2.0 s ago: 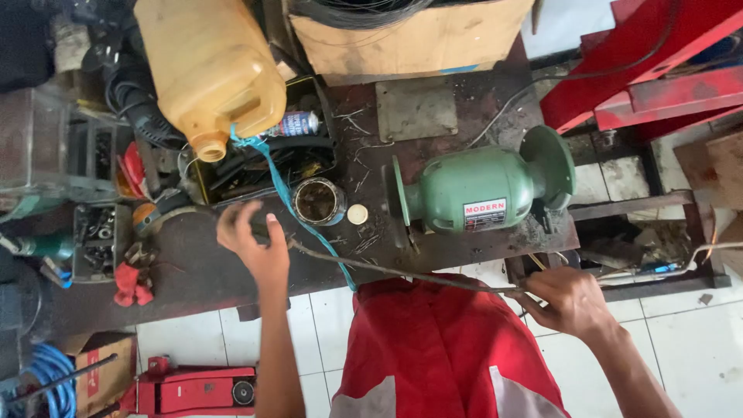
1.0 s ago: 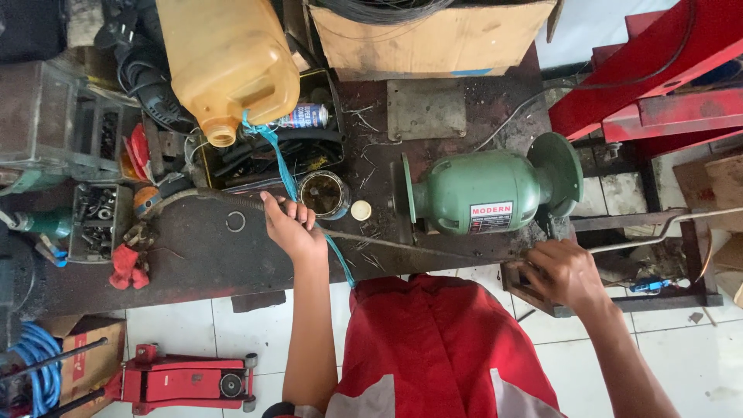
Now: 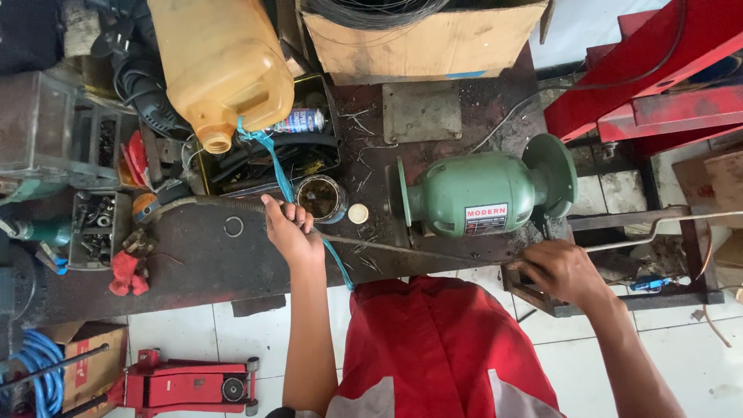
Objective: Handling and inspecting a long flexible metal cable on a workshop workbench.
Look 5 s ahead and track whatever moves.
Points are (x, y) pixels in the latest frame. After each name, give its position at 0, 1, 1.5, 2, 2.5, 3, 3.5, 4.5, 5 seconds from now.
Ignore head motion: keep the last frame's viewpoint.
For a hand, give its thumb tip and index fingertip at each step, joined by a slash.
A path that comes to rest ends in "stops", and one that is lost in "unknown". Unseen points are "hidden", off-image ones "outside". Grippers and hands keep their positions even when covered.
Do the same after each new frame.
long bent metal cable with coiled sleeve: (418, 252) (421, 254) (428, 255) (432, 255) (433, 258) (426, 258) (416, 255) (401, 249) (403, 247)
left hand: (262, 199)/(280, 208) (271, 187)/(289, 194) (283, 189)/(301, 196) (286, 191)/(304, 202) (300, 196)/(316, 212) (284, 191)/(304, 204) (260, 191)/(280, 204) (239, 185)/(260, 193) (242, 184)/(261, 191)
right hand: (522, 267)/(528, 262) (524, 278)/(532, 272) (530, 284)/(551, 280) (547, 282)/(564, 278) (553, 285)/(577, 287) (539, 286)/(561, 285) (522, 273)/(537, 268) (501, 265)/(514, 259) (491, 263)/(510, 259)

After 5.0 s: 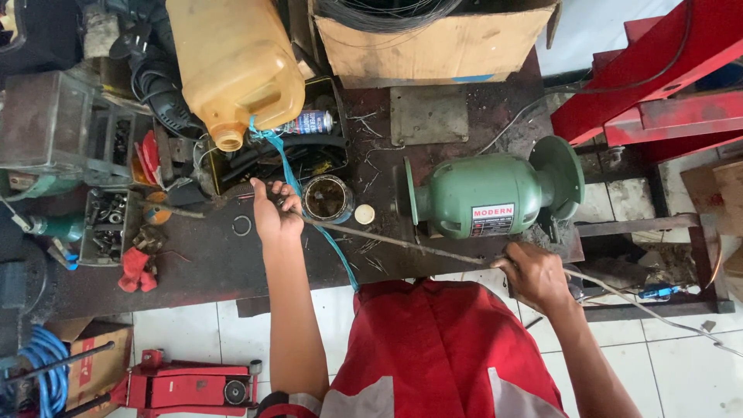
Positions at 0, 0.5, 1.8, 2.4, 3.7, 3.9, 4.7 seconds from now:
left hand: (249, 180)/(268, 188) (250, 192)/(263, 195) (245, 220)/(259, 217) (252, 216)/(266, 214) (259, 212)/(281, 207) (258, 214)/(282, 209) (255, 221)/(279, 215)
right hand: (494, 263)/(512, 258) (496, 273)/(507, 269) (485, 269)/(495, 276) (479, 271)/(488, 276) (471, 272)/(476, 276) (470, 271)/(481, 283) (471, 264)/(486, 279)

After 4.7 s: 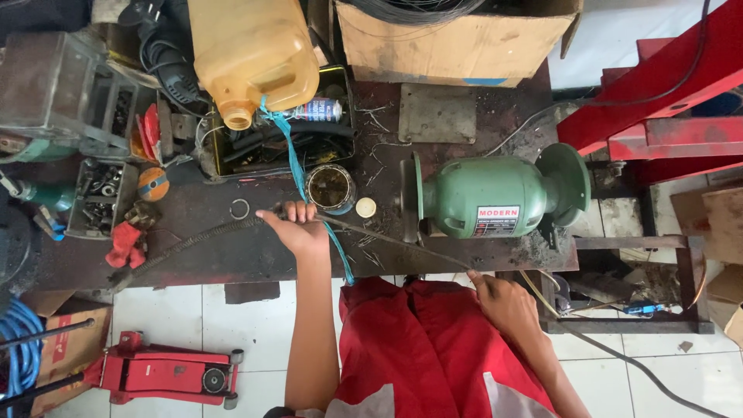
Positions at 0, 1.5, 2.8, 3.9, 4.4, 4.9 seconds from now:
long bent metal cable with coiled sleeve: (409, 245) (410, 249) (417, 255) (416, 250) (421, 254) (417, 265)
left hand: (256, 215)/(282, 211) (253, 220)/(281, 200) (266, 199)/(296, 212) (260, 204)/(288, 221) (258, 210)/(287, 222) (261, 213)/(286, 232)
right hand: (473, 275)/(485, 291) (468, 282)/(486, 297) (478, 281)/(503, 289) (490, 268)/(518, 267) (496, 268)/(527, 271) (523, 281)/(531, 269)

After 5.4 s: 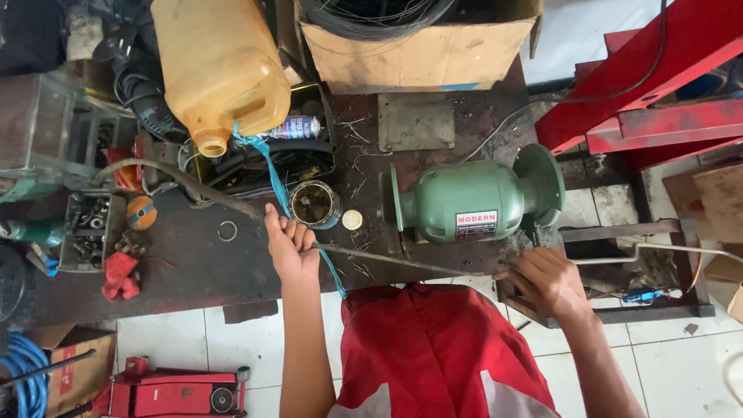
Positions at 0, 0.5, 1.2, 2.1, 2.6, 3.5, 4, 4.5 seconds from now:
left hand: (265, 208)/(282, 228) (270, 194)/(282, 216) (278, 206)/(289, 227) (280, 197)/(289, 214) (279, 197)/(284, 208) (282, 200)/(284, 212) (285, 216)/(286, 227) (277, 213)/(280, 225)
right hand: (504, 275)/(514, 266) (494, 272)/(507, 265) (499, 272)/(508, 267) (494, 278)/(504, 273) (487, 276)/(496, 273) (489, 280)/(502, 279) (486, 273)/(498, 277) (478, 276)/(490, 280)

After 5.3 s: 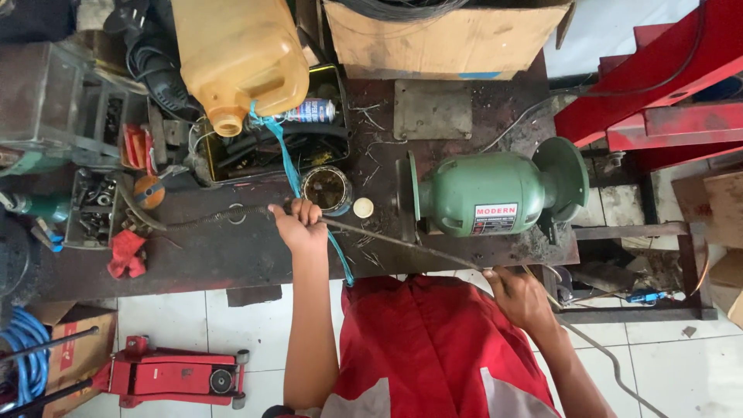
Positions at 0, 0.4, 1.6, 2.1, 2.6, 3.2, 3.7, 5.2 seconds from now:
left hand: (268, 207)/(291, 208) (269, 208)/(289, 204) (256, 216)/(277, 192) (262, 221)/(284, 203) (255, 223)/(297, 208) (252, 205)/(296, 208) (254, 193)/(297, 197) (279, 178)/(304, 199)
right hand: (487, 274)/(491, 275) (482, 274)/(486, 278) (476, 280)/(488, 296) (473, 288)/(484, 298) (473, 288)/(492, 301) (472, 287)/(492, 301) (470, 288)/(487, 298) (491, 284)/(518, 284)

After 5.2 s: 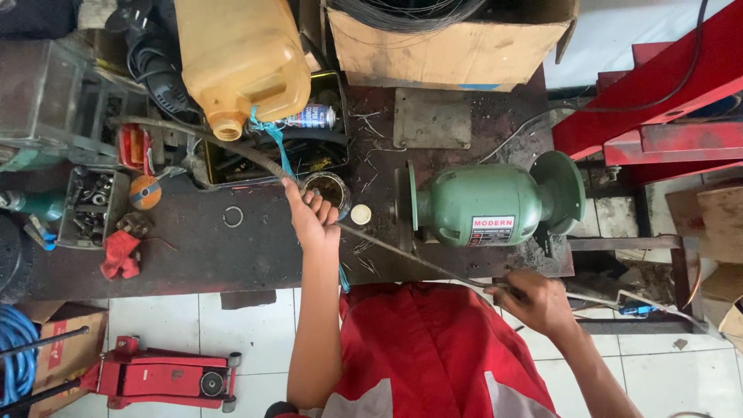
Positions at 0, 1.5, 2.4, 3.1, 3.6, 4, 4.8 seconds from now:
long bent metal cable with coiled sleeve: (413, 258) (417, 257) (415, 256) (401, 250) (399, 250) (393, 249) (384, 246)
left hand: (282, 182)/(306, 203) (305, 181)/(324, 200) (296, 179)/(316, 198) (262, 182)/(290, 200) (255, 181)/(285, 198) (246, 179)/(274, 196) (227, 176)/(260, 194)
right hand: (491, 294)/(518, 295) (503, 300)/(522, 298) (497, 298)/(516, 296) (477, 278)/(489, 271) (471, 278)/(488, 271) (465, 276)/(487, 273) (458, 271)/(490, 273)

